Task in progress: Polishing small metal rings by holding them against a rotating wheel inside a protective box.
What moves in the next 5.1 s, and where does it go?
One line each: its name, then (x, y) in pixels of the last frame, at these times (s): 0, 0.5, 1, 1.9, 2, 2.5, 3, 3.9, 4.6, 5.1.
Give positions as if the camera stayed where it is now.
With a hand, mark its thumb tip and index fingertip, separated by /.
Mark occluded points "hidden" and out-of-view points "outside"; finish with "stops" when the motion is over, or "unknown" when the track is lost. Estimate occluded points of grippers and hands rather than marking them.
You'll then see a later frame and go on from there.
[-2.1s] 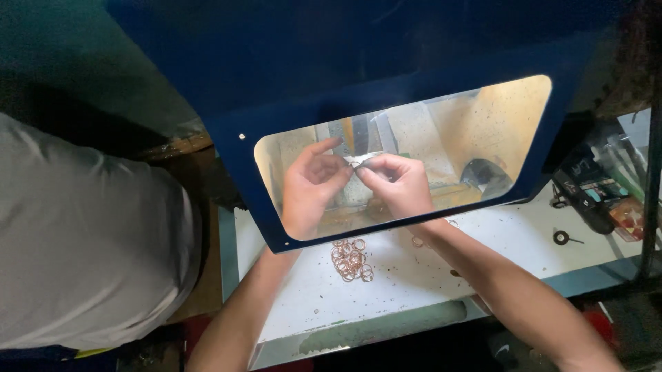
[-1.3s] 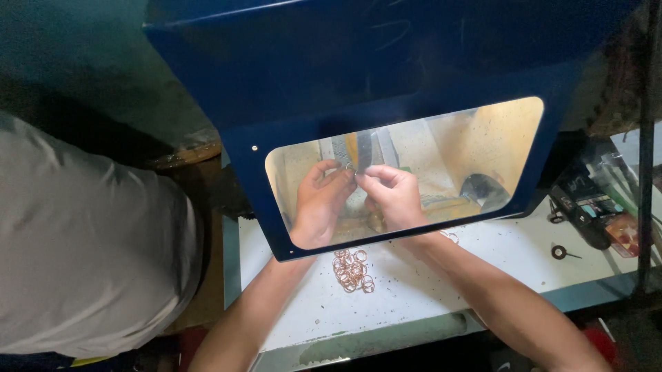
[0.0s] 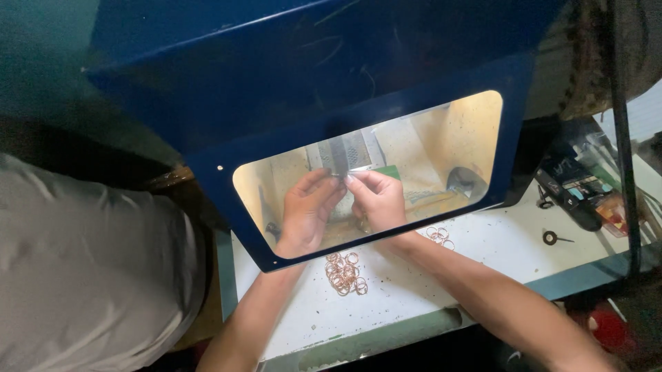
left hand: (337, 182)/(329, 172) (335, 180)/(321, 167) (343, 196)/(334, 181) (331, 177)/(319, 168) (331, 178)/(317, 168) (341, 193)/(330, 177) (338, 183)/(330, 178) (335, 188)/(324, 175) (340, 176)/(345, 175) (341, 177)/(345, 177)
right hand: (346, 177)/(341, 175) (336, 184)/(335, 178) (344, 194)/(342, 189) (334, 180)/(332, 176) (333, 181)/(333, 176) (341, 195)/(340, 186) (348, 183)/(342, 180) (340, 191)/(339, 186) (339, 182)/(338, 177) (338, 182)/(340, 180)

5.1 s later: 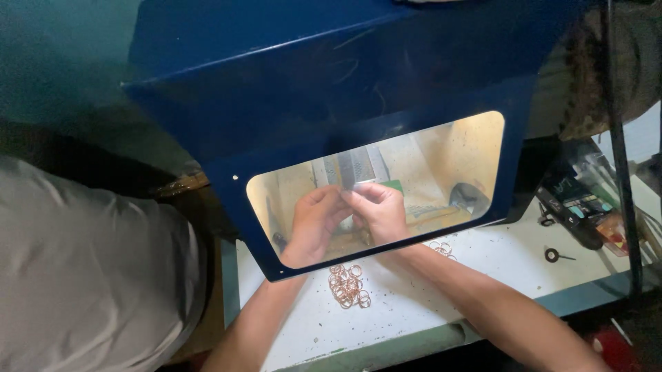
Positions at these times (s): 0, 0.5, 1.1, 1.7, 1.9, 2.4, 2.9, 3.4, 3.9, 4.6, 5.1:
left hand: (347, 190)/(350, 189) (347, 202)/(336, 194) (342, 191)/(328, 184) (340, 190)/(325, 185) (338, 190)/(324, 186) (342, 199)/(325, 193) (346, 202)/(331, 197) (342, 191)/(327, 183) (342, 190)/(327, 182) (339, 187)/(326, 182) (340, 193)/(317, 190)

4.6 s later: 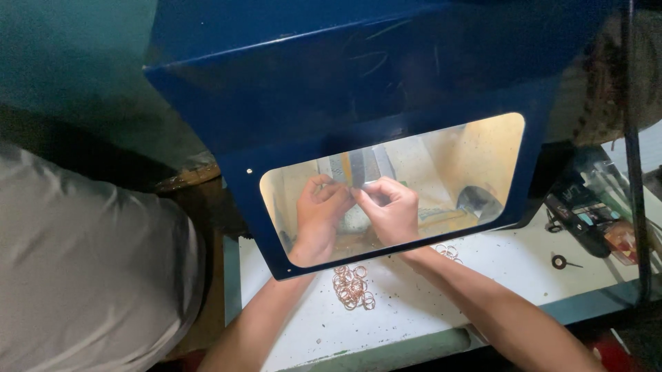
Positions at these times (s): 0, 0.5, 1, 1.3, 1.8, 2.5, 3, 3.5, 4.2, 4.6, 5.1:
small copper-colored metal ring: (351, 190) (350, 194) (356, 201) (358, 197) (355, 193) (347, 189) (348, 199) (353, 205) (354, 193) stops
left hand: (347, 189)/(333, 182) (349, 195)/(326, 190) (354, 204)/(338, 205) (359, 202)/(340, 201) (351, 190)/(334, 185) (346, 185)/(336, 182) (349, 199)/(333, 194) (355, 204)/(337, 198) (351, 189)/(330, 184) stops
right hand: (353, 189)/(357, 193) (354, 196)/(356, 199) (358, 202)/(360, 201) (360, 197)/(358, 194) (360, 195)/(358, 195) (345, 191)/(354, 202) (350, 202)/(351, 209) (355, 205)/(357, 208) (355, 198)/(356, 198) (355, 195)/(357, 192) (358, 192)/(360, 189)

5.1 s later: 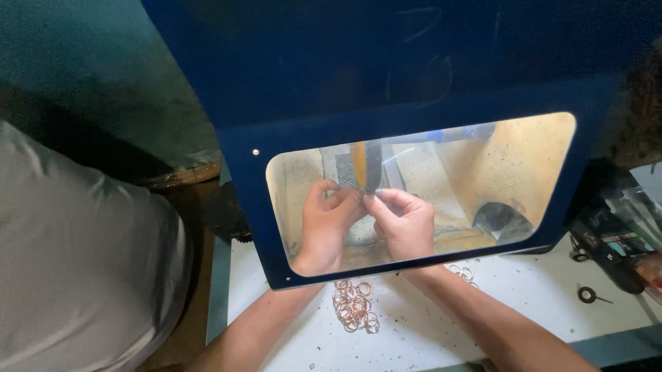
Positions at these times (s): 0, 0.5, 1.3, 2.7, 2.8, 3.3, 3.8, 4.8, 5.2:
small copper-colored metal ring: (363, 196) (371, 201) (365, 199) (375, 203) (374, 198) (375, 197) (366, 199) (359, 209) (348, 200)
green polishing compound bar: (414, 200) (414, 200) (414, 200) (414, 200) (414, 200) hidden hidden (381, 207) (381, 204)
left hand: (361, 193)/(341, 187) (370, 208)/(354, 190) (360, 198)/(340, 178) (375, 207)/(370, 202) (375, 204)/(370, 201) (374, 197)/(370, 197) (361, 196)/(359, 194) (356, 203)/(359, 199) (348, 195)/(351, 189)
right hand: (367, 199)/(369, 196) (380, 199)/(374, 198) (369, 198)/(366, 198) (377, 203)/(379, 196) (378, 200)/(374, 195) (378, 195)/(375, 193) (369, 195)/(366, 194) (387, 215)/(385, 197) (377, 210)/(381, 190)

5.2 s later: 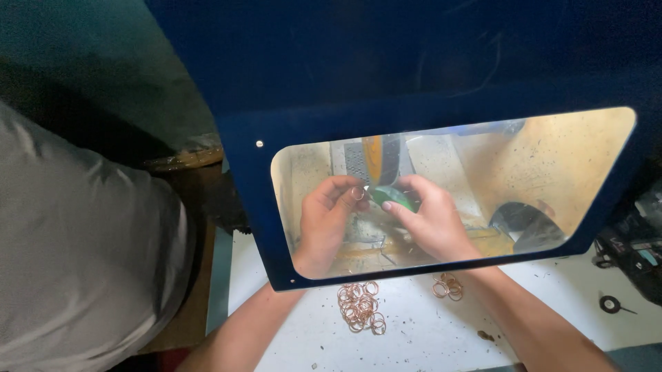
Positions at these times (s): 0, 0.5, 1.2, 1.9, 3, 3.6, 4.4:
small copper-colored metal ring: (358, 193) (354, 191) (350, 183) (356, 186) (375, 190) (369, 192) (378, 195)
green polishing compound bar: (392, 198) (392, 200) (394, 204) (390, 211) (379, 212) stops
left hand: (358, 189)/(361, 182) (347, 181)/(349, 176) (349, 181)/(349, 175) (356, 186)/(353, 181) (373, 189)/(371, 184) (368, 189)/(366, 185) (376, 193)/(358, 178)
right hand: (388, 204)/(393, 184) (380, 203)/(392, 182) (383, 211)/(394, 188) (389, 214)/(391, 197) (380, 192)/(377, 191) (374, 195)/(374, 195) (383, 196)/(381, 195)

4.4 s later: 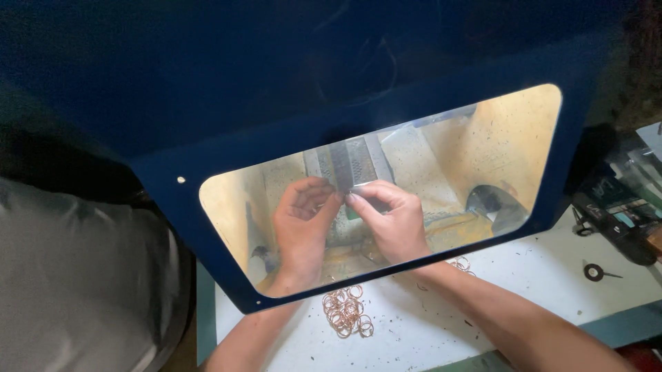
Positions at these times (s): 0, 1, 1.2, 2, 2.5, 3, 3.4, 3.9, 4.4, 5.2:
left hand: (342, 194)/(323, 181) (333, 192)/(317, 182) (336, 195)/(321, 187) (333, 188)/(319, 190) (343, 206)/(325, 204) (343, 201)/(325, 193) (336, 191)/(317, 186) (334, 197)/(308, 191) (339, 198)/(317, 194) (341, 187)/(327, 187)

